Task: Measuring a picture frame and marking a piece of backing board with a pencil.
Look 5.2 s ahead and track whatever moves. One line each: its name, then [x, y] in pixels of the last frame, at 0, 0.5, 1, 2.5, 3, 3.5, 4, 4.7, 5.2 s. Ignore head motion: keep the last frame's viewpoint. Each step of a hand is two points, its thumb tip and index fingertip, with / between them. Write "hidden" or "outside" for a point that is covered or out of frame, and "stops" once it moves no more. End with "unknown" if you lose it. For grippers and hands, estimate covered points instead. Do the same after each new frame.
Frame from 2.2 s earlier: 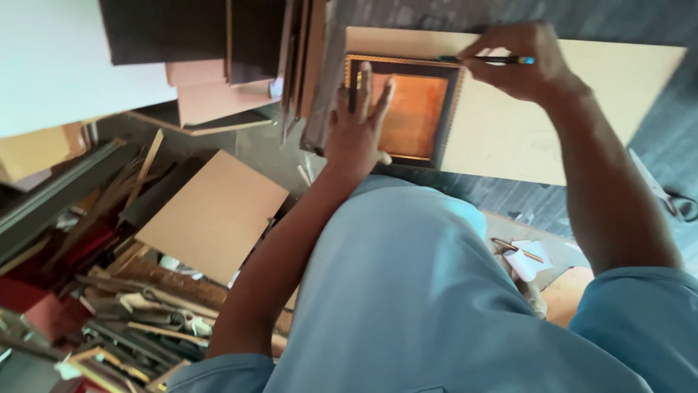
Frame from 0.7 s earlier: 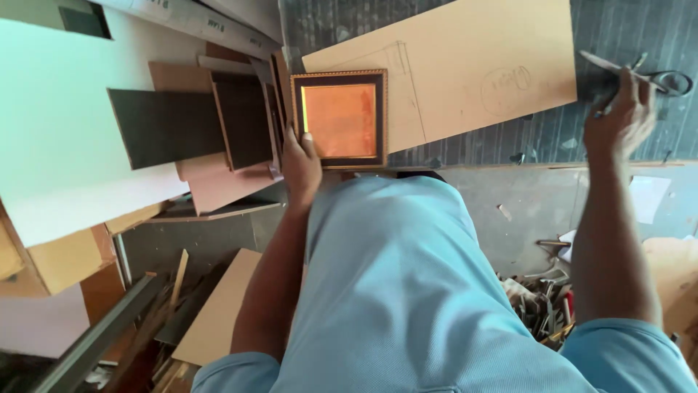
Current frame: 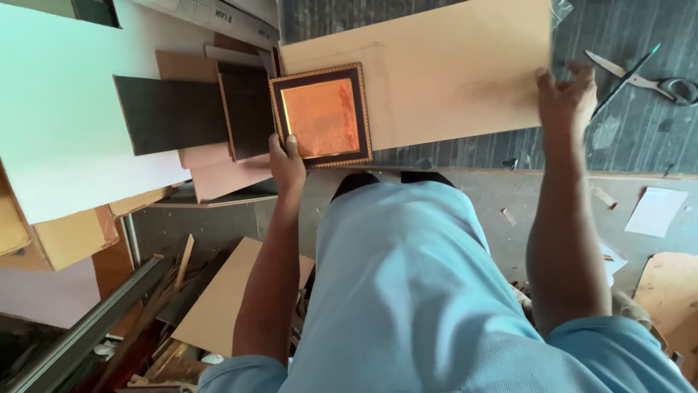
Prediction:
small dark picture frame with orange centre: [321, 117] [305, 100] [454, 73] outside outside outside outside stops
tan rectangular backing board: [420, 79] hidden hidden outside outside outside outside outside outside
left hand: [291, 133]/[281, 129] [275, 123]/[273, 119] [402, 89]/[411, 76] outside outside outside outside unknown

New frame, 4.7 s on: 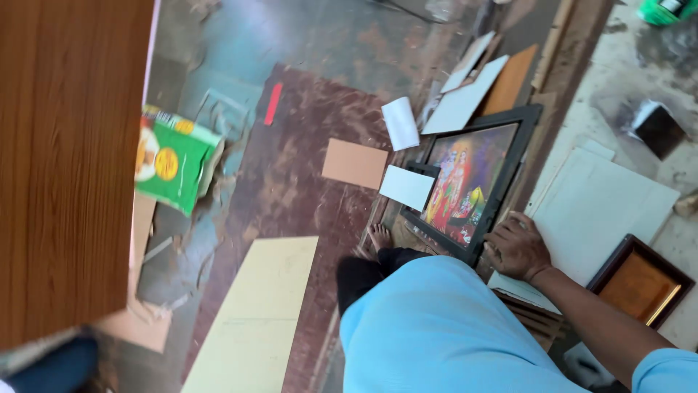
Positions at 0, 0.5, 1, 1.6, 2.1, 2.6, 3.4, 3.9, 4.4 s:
tan rectangular backing board: [258, 251] [217, 185] [171, 61] [230, 20] outside stops
right hand: [489, 246]/[489, 239] [485, 241]/[490, 227] [409, 137]/[415, 133] [466, 2]/[473, 5] outside outside outside outside outside

